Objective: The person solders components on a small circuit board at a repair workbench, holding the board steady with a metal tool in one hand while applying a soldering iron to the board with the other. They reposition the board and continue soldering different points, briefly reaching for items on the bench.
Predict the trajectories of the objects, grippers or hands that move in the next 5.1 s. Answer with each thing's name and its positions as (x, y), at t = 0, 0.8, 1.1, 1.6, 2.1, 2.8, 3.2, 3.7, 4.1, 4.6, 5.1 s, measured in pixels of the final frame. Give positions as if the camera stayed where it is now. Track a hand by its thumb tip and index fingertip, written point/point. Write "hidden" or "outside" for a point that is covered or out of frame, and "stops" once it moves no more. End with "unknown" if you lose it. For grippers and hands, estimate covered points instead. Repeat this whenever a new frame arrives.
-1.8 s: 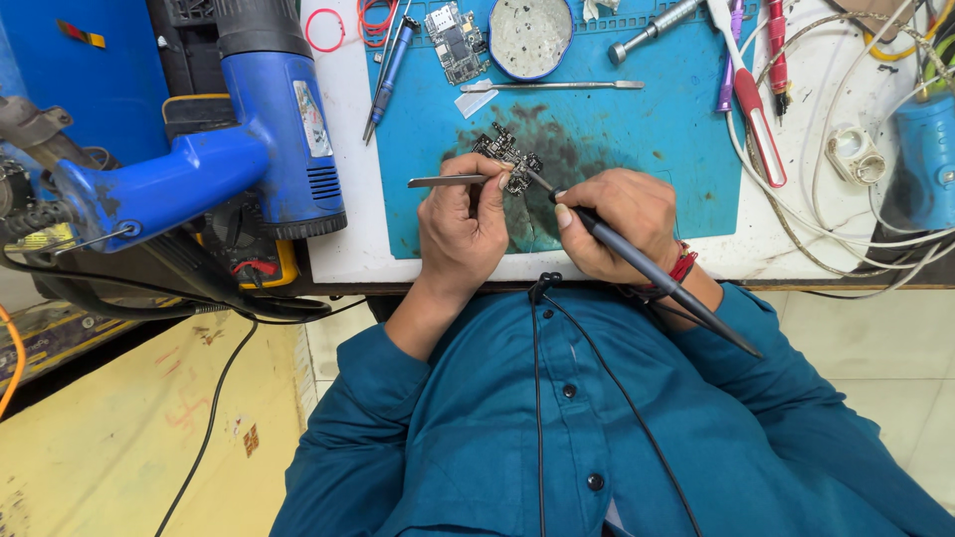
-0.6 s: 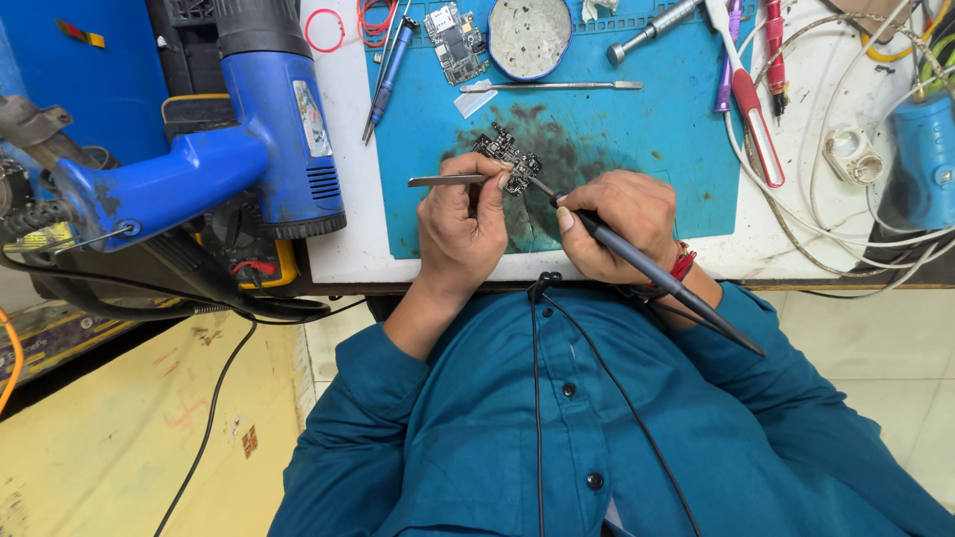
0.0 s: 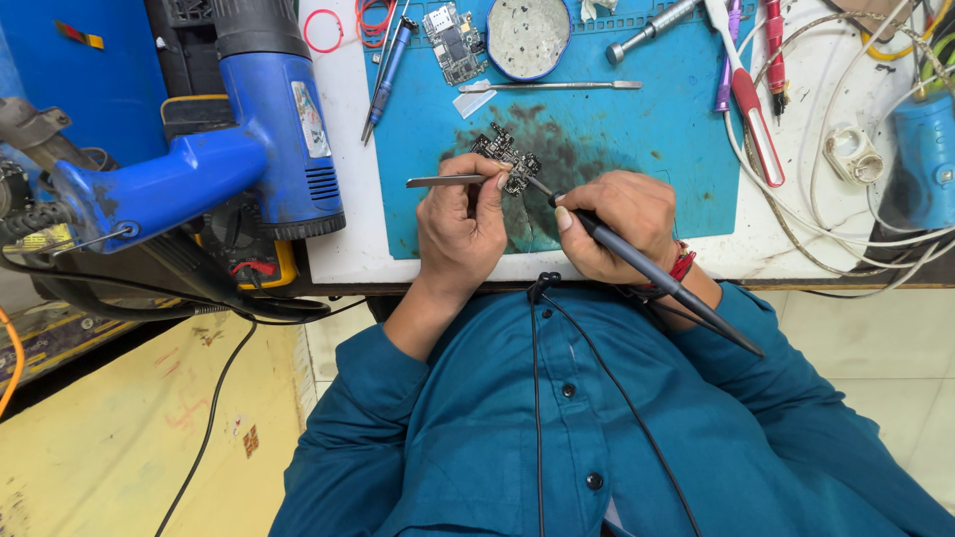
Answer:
metal tweezers: (457, 180) (457, 181) (457, 179) (456, 180) (456, 180) (456, 180) (456, 180) (455, 179) (456, 181) (447, 153) (444, 171)
left hand: (500, 174)/(494, 165) (501, 173)/(493, 165) (501, 173)/(492, 164) (501, 174)/(493, 165) (500, 174)/(492, 166) (501, 173)/(493, 165) (502, 173)/(493, 166) (500, 173)/(491, 164) (502, 175)/(493, 166) (493, 150)/(486, 149) (485, 28)/(464, 21)

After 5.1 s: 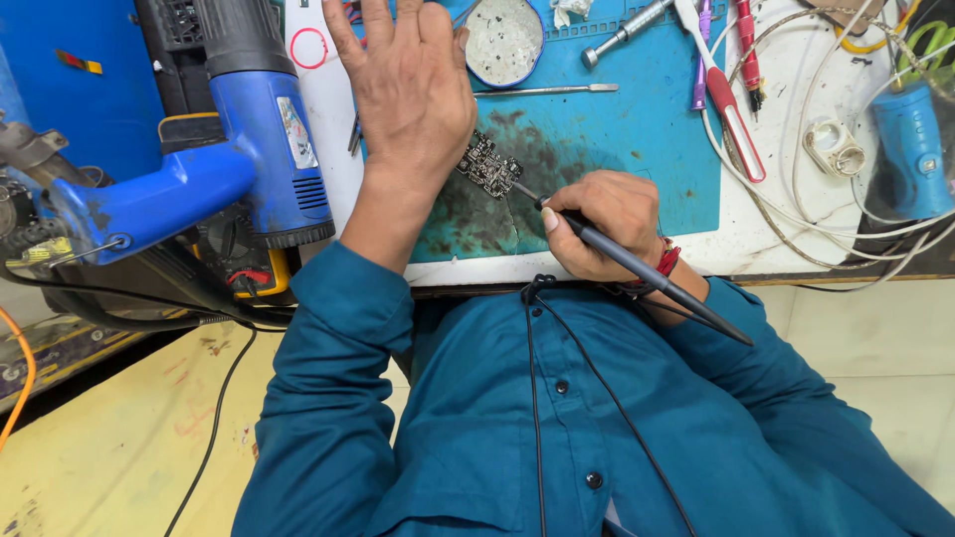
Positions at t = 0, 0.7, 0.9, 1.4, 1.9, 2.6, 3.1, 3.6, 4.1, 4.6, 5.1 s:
grey soldering iron: (612, 249) (604, 246) (596, 231) (611, 228) (606, 233) stops
metal tweezers: (424, 176) (420, 200) (412, 228) (425, 176) (436, 176) stops
left hand: (458, 37)/(438, 31) (448, 179)/(441, 164) (446, 196)/(434, 177) (477, 169)/(469, 162) stops
right hand: (549, 211)/(557, 207) (545, 208)/(553, 202) (538, 196)/(556, 178) (553, 197)/(561, 193) (545, 203)/(554, 200) stops

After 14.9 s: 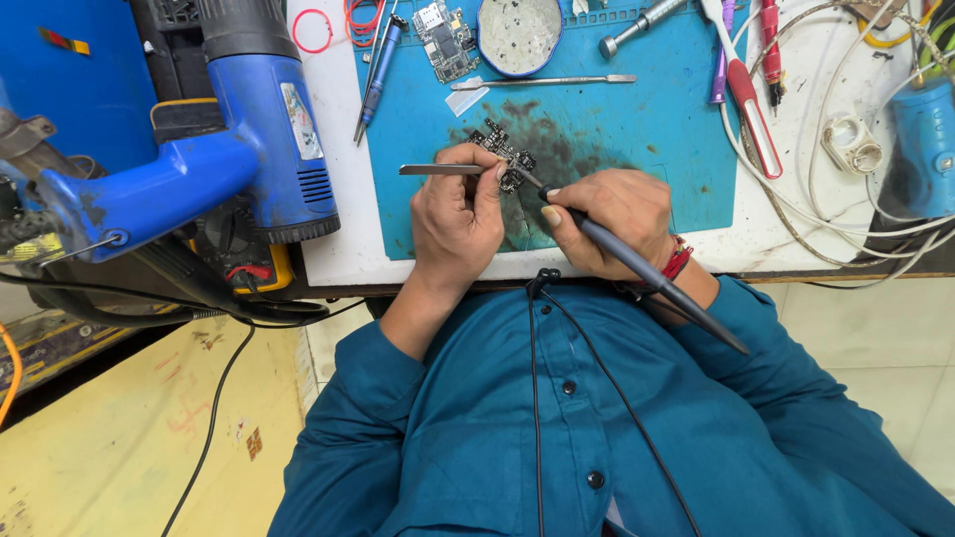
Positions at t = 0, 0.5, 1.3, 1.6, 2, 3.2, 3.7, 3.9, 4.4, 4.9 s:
grey soldering iron: (607, 240) (587, 224) (549, 207) (551, 207) (608, 195) (626, 236) (622, 234) (622, 234) (621, 234) (623, 225)
metal tweezers: (451, 169) (407, 185) (408, 186) (412, 185) (426, 177) (452, 166) (452, 165) (451, 165) (451, 166) (432, 179)
small black circuit board: (503, 155) (503, 155) (496, 187) (495, 189) (506, 179) stops
left hand: (500, 164)/(490, 159) (453, 171)/(436, 156) (456, 173)/(441, 157) (461, 171)/(446, 156) (479, 168)/(468, 157) (502, 165)/(492, 162) (503, 164)/(492, 162) (503, 164)/(492, 162) (503, 166)/(492, 162) (490, 166)/(479, 157)
right hand: (546, 206)/(560, 197) (535, 196)/(546, 166) (536, 189)/(519, 162) (523, 198)/(519, 163) (566, 167)/(591, 135) (571, 198)/(580, 202) (566, 197)/(575, 200) (566, 197)/(575, 199) (565, 196)/(574, 198) (570, 184)/(571, 172)

